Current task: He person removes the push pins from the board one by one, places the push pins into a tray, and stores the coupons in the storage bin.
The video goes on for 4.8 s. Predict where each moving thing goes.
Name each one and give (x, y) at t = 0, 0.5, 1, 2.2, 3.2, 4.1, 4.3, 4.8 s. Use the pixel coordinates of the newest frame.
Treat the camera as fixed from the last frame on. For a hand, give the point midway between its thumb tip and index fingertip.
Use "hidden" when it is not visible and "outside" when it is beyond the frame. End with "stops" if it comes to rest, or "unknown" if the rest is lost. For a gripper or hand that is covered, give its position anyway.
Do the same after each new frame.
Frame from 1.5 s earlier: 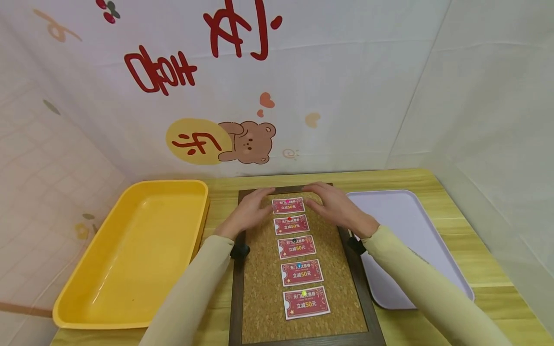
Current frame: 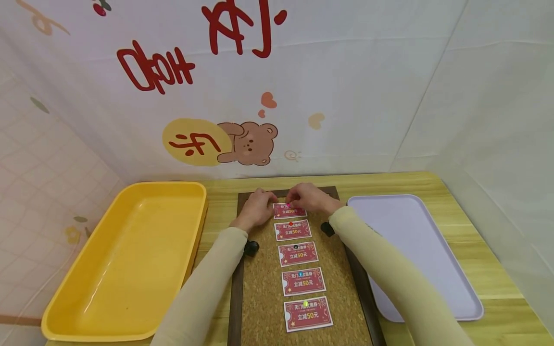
red discount coupon: (289, 210) (289, 210) (290, 209) (290, 210) (288, 208) (289, 207) (286, 206) (262, 207)
pink push pin: (288, 204) (289, 203) (290, 203) (290, 204) (301, 195) (311, 197) (320, 197) (346, 200)
left hand: (275, 206) (277, 205) (278, 205) (278, 207) (274, 198) (273, 198) (269, 198) (240, 196)
right hand: (288, 205) (289, 204) (289, 205) (289, 207) (299, 195) (311, 198) (321, 199) (347, 201)

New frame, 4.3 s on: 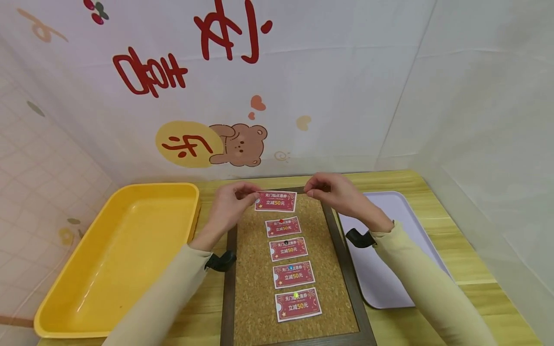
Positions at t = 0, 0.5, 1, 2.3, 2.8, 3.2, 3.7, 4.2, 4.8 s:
red discount coupon: (275, 201) (253, 201) (226, 201) (172, 205) (167, 210) (167, 218) (166, 223) stops
pink push pin: (306, 191) (330, 193) (349, 194) (366, 201) (364, 204) stops
left hand: (259, 194) (232, 192) (204, 190) (152, 198) (149, 206) (148, 213) (145, 218) (146, 223) (142, 207)
right hand: (307, 194) (332, 195) (351, 196) (369, 203) (367, 207) stops

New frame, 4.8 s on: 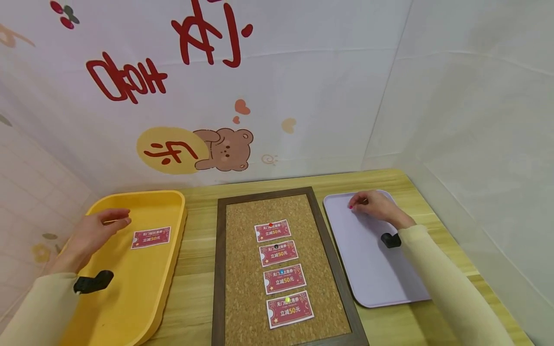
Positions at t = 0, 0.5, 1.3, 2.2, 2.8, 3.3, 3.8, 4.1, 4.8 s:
left hand: (124, 218) (156, 205) (230, 219) (253, 224) (254, 224) (256, 230) (257, 233) (258, 232) (262, 228)
right hand: (354, 209) (350, 202) (322, 205) (292, 216) (276, 219) (271, 224) stops

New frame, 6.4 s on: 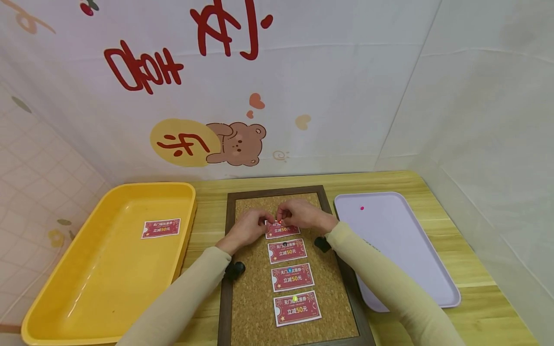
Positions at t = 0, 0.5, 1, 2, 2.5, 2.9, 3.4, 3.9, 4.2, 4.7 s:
red discount coupon: (282, 229) (282, 229) (281, 229) (278, 223) (266, 219) (247, 217) (216, 217) (185, 224) (167, 226) (152, 230)
red push pin: (280, 221) (281, 221) (280, 221) (295, 210) (303, 206) (316, 208) (334, 214) (351, 212) (357, 211) (362, 211)
left hand: (271, 226) (271, 226) (270, 226) (264, 214) (253, 208) (231, 203) (198, 202) (166, 211) (148, 215) (136, 223)
right hand: (280, 223) (282, 224) (280, 224) (293, 210) (303, 206) (317, 209) (336, 216) (353, 215) (360, 213) (365, 212)

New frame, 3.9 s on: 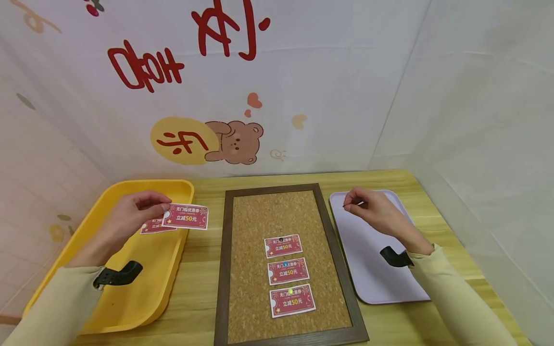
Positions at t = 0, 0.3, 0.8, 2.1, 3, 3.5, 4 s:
red discount coupon: (185, 216) (167, 218) (152, 222) (157, 239) (161, 243) stops
red push pin: (345, 207) (350, 206) (355, 206) (360, 212) stops
left hand: (166, 206) (149, 209) (137, 217) (139, 233) (139, 237) (141, 214) (185, 212)
right hand: (347, 209) (354, 207) (359, 207) (365, 215) (362, 217) (363, 214) (352, 213)

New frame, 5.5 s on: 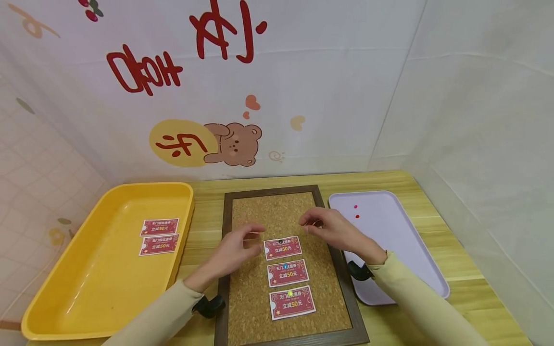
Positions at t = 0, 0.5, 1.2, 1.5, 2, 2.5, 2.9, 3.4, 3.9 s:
right hand: (303, 229) (290, 234) (281, 241) stops

